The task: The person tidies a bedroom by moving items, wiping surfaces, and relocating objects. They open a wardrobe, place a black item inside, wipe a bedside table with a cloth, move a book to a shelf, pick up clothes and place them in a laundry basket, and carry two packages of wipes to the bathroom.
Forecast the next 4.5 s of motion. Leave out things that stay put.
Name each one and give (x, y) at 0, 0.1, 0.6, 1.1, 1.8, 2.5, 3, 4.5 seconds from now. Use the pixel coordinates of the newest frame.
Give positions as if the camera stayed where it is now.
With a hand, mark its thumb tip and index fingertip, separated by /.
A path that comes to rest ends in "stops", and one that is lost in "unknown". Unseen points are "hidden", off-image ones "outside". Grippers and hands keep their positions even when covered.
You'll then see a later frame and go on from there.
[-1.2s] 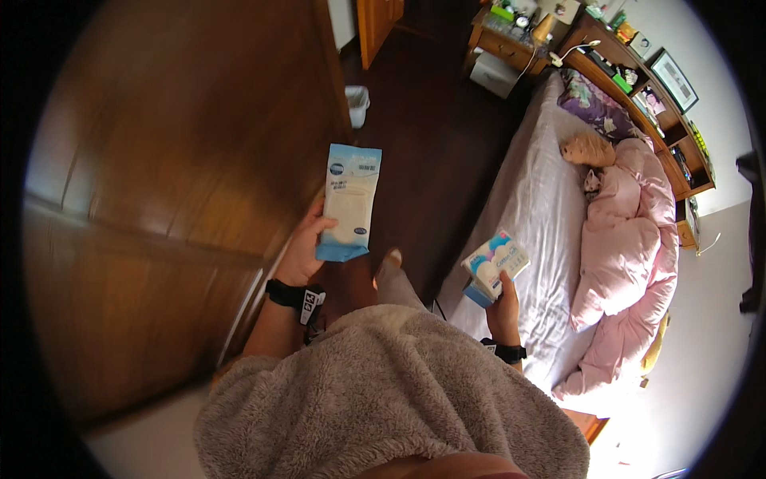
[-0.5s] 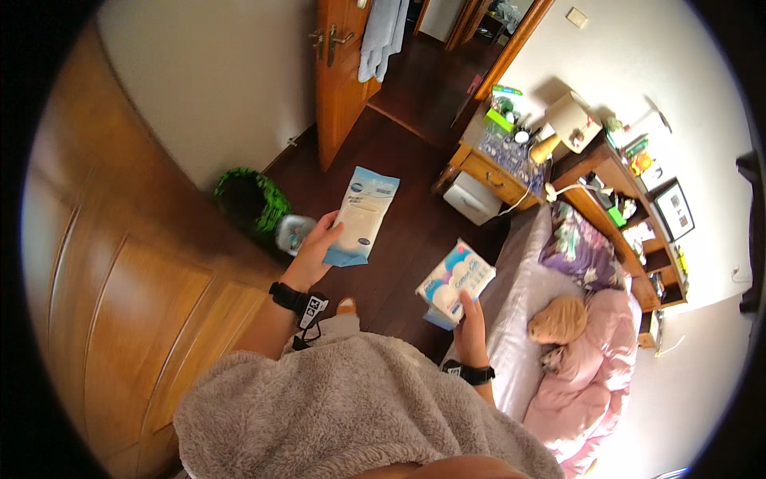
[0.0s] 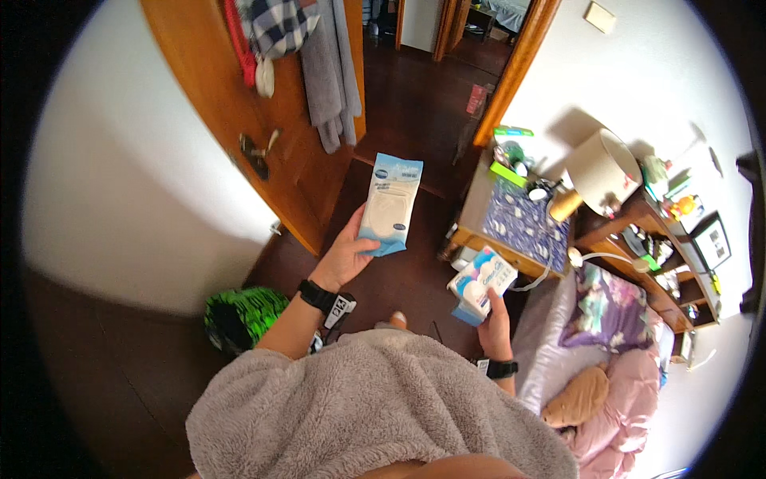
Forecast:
blue and white wet wipes pack: (390, 205) (393, 169) (427, 44) (427, 32) (488, 19) (548, 50) (574, 82) (616, 200)
Cotton Soft tissue pack bundled with blue packet: (482, 285) (472, 225) (456, 82) (469, 48) (501, 48) (537, 54) (553, 70) (584, 109)
left hand: (377, 246)/(378, 201) (379, 206)/(377, 168) (423, 53)/(420, 46) (423, 37)/(421, 35) (478, 16)/(482, 18) (539, 43)/(542, 47) (569, 77)/(571, 80) (615, 196)/(615, 200)
right hand: (493, 289)/(485, 277) (483, 230)/(473, 220) (462, 82)/(457, 86) (476, 50)/(470, 52) (505, 47)/(502, 51) (536, 51)/(536, 57) (552, 65)/(551, 73) (588, 104)/(581, 109)

